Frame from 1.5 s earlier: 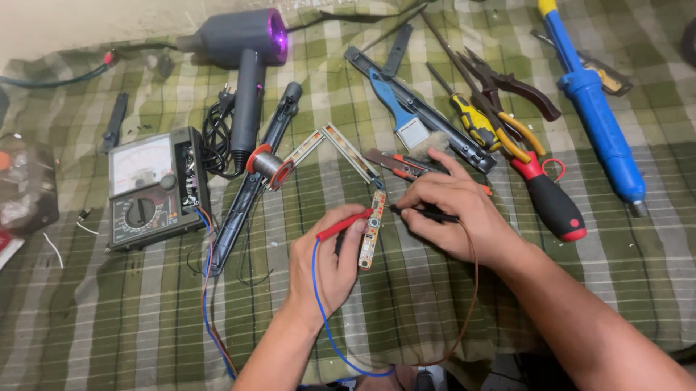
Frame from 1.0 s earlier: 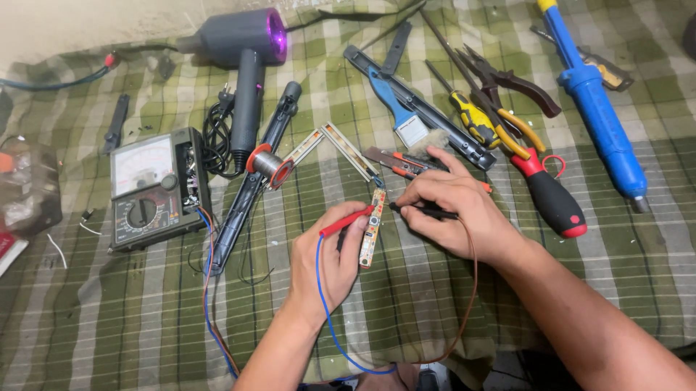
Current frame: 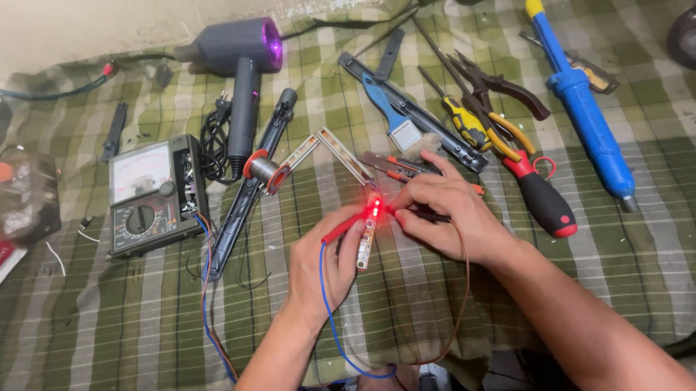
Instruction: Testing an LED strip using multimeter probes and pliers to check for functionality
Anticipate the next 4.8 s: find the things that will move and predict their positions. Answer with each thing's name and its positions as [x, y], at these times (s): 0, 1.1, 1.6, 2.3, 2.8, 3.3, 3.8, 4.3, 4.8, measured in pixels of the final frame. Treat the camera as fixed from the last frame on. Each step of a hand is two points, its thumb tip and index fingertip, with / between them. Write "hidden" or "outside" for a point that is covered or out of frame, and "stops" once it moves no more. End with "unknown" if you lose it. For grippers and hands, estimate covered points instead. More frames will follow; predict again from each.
left hand: [363, 221]/[366, 208] [365, 222]/[366, 209] [355, 224]/[359, 212] [359, 228]/[364, 220] [362, 228]/[366, 222] stops

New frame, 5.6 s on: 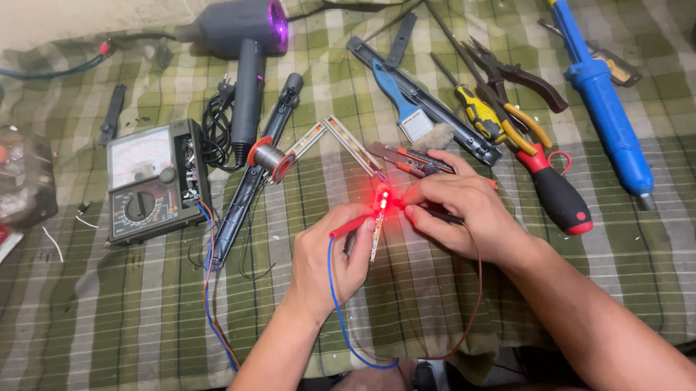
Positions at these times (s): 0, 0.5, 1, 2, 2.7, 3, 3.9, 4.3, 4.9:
red multimeter probe: [351, 225] [353, 227] [365, 239] [368, 243] [359, 231] [344, 193] [354, 200] stops
black multimeter probe: [437, 212] [434, 212] [425, 221] [429, 222] [431, 216] [431, 219] [434, 220] stops
left hand: [370, 221]/[375, 215] [374, 225]/[378, 217] [378, 236]/[382, 225] [379, 232]/[381, 229] [378, 229]/[379, 221] [369, 192]/[369, 181] [377, 198]/[377, 188] [380, 197]/[380, 191] [382, 199]/[384, 186]

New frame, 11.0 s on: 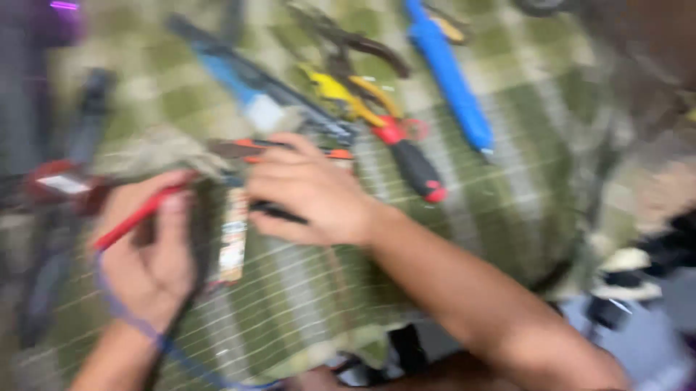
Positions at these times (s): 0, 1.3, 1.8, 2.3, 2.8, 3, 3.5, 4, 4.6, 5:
red multimeter probe: [141, 214] [178, 213] [178, 212] [181, 214] [173, 208] [179, 205] stops
left hand: [173, 193]/[188, 180] [213, 210]/[223, 199] [195, 208]/[203, 203] [203, 208]/[209, 201] [219, 203]/[228, 200] [212, 205]/[226, 202] [208, 206]/[221, 200] [208, 207]/[221, 201] stops
right hand: [251, 215]/[251, 203] [247, 222]/[250, 211] [252, 218]/[255, 204] [252, 218]/[256, 202] [254, 215]/[254, 202] [247, 216]/[247, 208] [246, 215]/[247, 207] [247, 214]/[250, 206] [250, 217]/[264, 210] [253, 220]/[269, 210]

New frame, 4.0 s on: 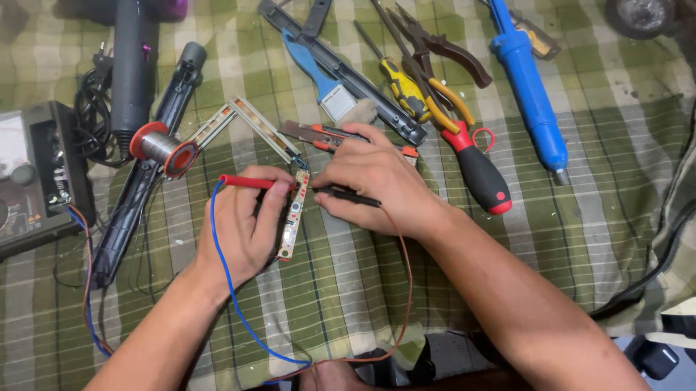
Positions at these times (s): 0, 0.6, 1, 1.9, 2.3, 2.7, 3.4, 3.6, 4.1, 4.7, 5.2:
right hand: [316, 197]/[319, 190] [317, 200]/[330, 196] [319, 204]/[333, 197] [316, 199]/[321, 194] [318, 204]/[334, 196] [317, 206]/[336, 198] [316, 199]/[319, 193] [317, 202]/[328, 197] [316, 199]/[318, 193] stops

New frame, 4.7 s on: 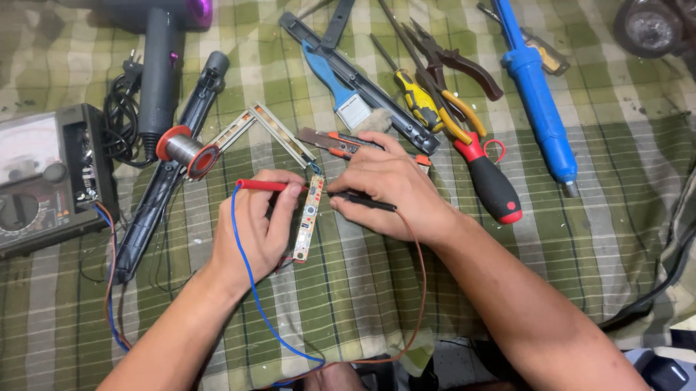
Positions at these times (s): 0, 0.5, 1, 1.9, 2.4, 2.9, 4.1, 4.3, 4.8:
right hand: [334, 201]/[333, 197] [332, 202]/[331, 195] [335, 206]/[348, 202] [332, 202]/[333, 197] [333, 201]/[334, 196] [331, 202]/[335, 198] [333, 202]/[334, 196] [334, 206]/[340, 200] [334, 208]/[351, 203]

